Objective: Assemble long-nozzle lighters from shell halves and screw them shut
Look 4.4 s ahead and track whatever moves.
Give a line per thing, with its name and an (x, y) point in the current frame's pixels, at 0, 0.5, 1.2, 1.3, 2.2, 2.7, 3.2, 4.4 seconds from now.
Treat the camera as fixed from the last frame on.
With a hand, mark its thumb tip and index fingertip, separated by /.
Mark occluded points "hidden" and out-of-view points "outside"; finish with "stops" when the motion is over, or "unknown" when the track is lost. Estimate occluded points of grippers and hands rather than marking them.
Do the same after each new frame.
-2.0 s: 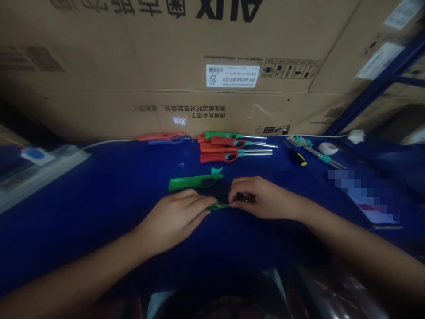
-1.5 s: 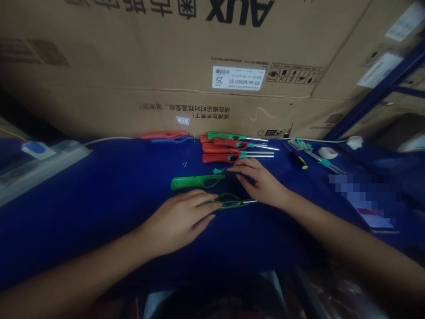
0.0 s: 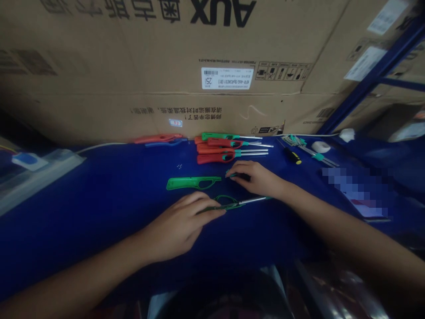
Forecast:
green lighter shell half with metal nozzle: (224, 204) (222, 206) (222, 205) (222, 207) (220, 209) (216, 207) (215, 208) (212, 207)
small teal trigger piece: (230, 175) (231, 177) (224, 192) (223, 196) (222, 204) (221, 204) (219, 203) (215, 204)
left hand: (201, 219)/(228, 214) (214, 211)/(220, 205) (214, 210)/(216, 209) (214, 210)/(216, 209) (216, 218)/(219, 218) (213, 212)/(211, 203) stops
right hand: (232, 177)/(225, 178) (234, 183)/(235, 176) (231, 195)/(232, 197) (232, 200)/(232, 202) (233, 207)/(232, 209) (232, 207)/(231, 209) (228, 206)/(230, 208) (227, 207)/(226, 209)

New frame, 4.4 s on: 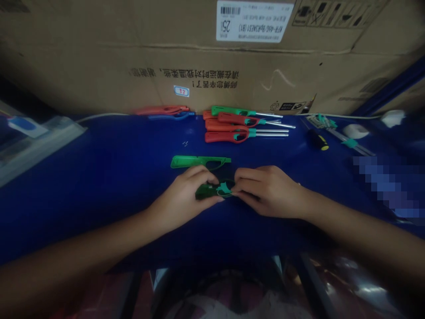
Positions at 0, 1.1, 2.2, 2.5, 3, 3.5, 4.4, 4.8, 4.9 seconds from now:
green lighter shell half with metal nozzle: (219, 191) (226, 192) (225, 191) (224, 190) (227, 188) (229, 189) (234, 182) stops
left hand: (221, 196)/(217, 187) (218, 200)/(233, 188) (216, 198)/(229, 183) (216, 198)/(223, 188) (215, 199)/(220, 189) (213, 199)/(228, 183) (209, 190)/(227, 179) stops
right hand: (236, 192)/(234, 194) (239, 193)/(239, 195) (242, 193)/(236, 192) (238, 195)/(229, 193) (244, 187)/(241, 187) (244, 186)/(238, 187) (278, 133)/(273, 134) (310, 120)/(308, 116) (307, 121)/(307, 117)

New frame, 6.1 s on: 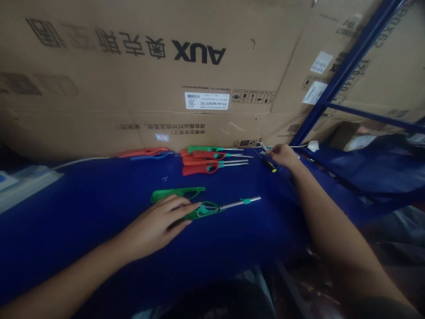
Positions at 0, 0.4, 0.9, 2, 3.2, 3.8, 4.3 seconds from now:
green lighter shell half with metal nozzle: (208, 210) (199, 217) stops
small clear fuel tank: (266, 150) (201, 183) (183, 198) (188, 207) (192, 218) stops
left hand: (189, 221)/(203, 207) (193, 208)/(197, 193) (188, 203)/(193, 201) (189, 204)/(196, 202) (193, 216)/(200, 212) stops
right hand: (266, 153)/(267, 156) (211, 188)/(211, 188) (203, 212)/(199, 208) (205, 209)/(207, 209) (203, 216)/(195, 219) stops

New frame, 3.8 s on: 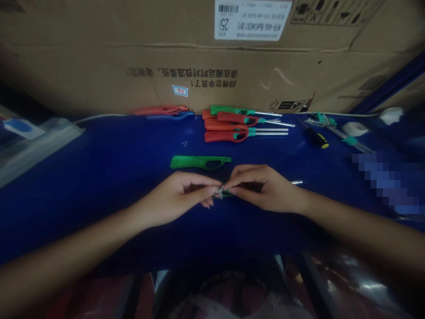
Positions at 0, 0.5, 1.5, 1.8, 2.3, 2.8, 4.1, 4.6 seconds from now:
right hand: (232, 191)/(220, 193) (231, 191)/(221, 194) (227, 191)/(231, 198) (227, 189)/(232, 189) (228, 188)/(231, 190) (229, 183)/(233, 187) (225, 186)/(231, 188) (227, 186)/(229, 187)

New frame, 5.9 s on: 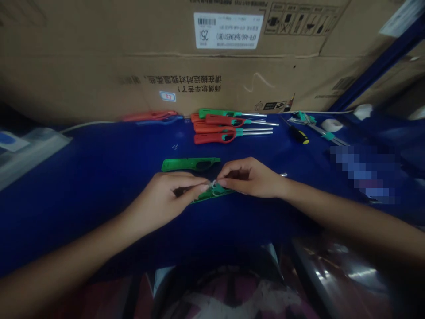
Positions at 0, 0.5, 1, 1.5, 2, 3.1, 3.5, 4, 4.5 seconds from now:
green lighter shell half with metal nozzle: (218, 192) (217, 193) (216, 192) (214, 192) (208, 195) (209, 188) (208, 188) (209, 188) (213, 183)
small clear fuel tank: (211, 185) (206, 192) (205, 193) (204, 193) (203, 194) (205, 189) (205, 189) (204, 189) (199, 187)
left hand: (209, 188)/(213, 187) (206, 195)/(209, 192) (204, 198)/(202, 194) (200, 199)/(203, 196) (198, 199)/(199, 202) (200, 195)/(205, 193) (200, 194)/(205, 192) (200, 192)/(206, 191) (199, 193)/(206, 181)
right hand: (217, 186)/(218, 185) (219, 180)/(218, 183) (219, 179)/(218, 183) (223, 184)/(212, 182) (223, 206)/(208, 194) (223, 193)/(209, 191) (224, 193)/(209, 190) (226, 195)/(208, 189) (231, 180)/(223, 177)

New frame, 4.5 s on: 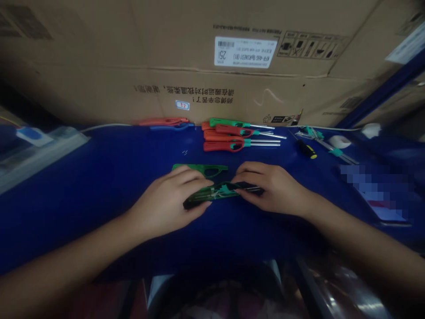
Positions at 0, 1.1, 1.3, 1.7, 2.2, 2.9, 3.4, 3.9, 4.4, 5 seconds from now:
left hand: (207, 199)/(214, 188) (206, 200)/(226, 194) (206, 200)/(226, 196) (206, 199)/(227, 195) (206, 199)/(227, 196) (206, 198)/(229, 196) (205, 198)/(229, 196) (206, 198)/(228, 196) (205, 198)/(228, 197) (207, 192)/(222, 188)
right hand: (239, 189)/(231, 185) (238, 194)/(232, 194) (236, 195)/(232, 195) (235, 194)/(235, 191) (241, 191)/(236, 191) (240, 190)/(238, 191) (242, 190)/(239, 188) (245, 188)/(244, 190) (242, 191)/(247, 192) (240, 181)/(235, 180)

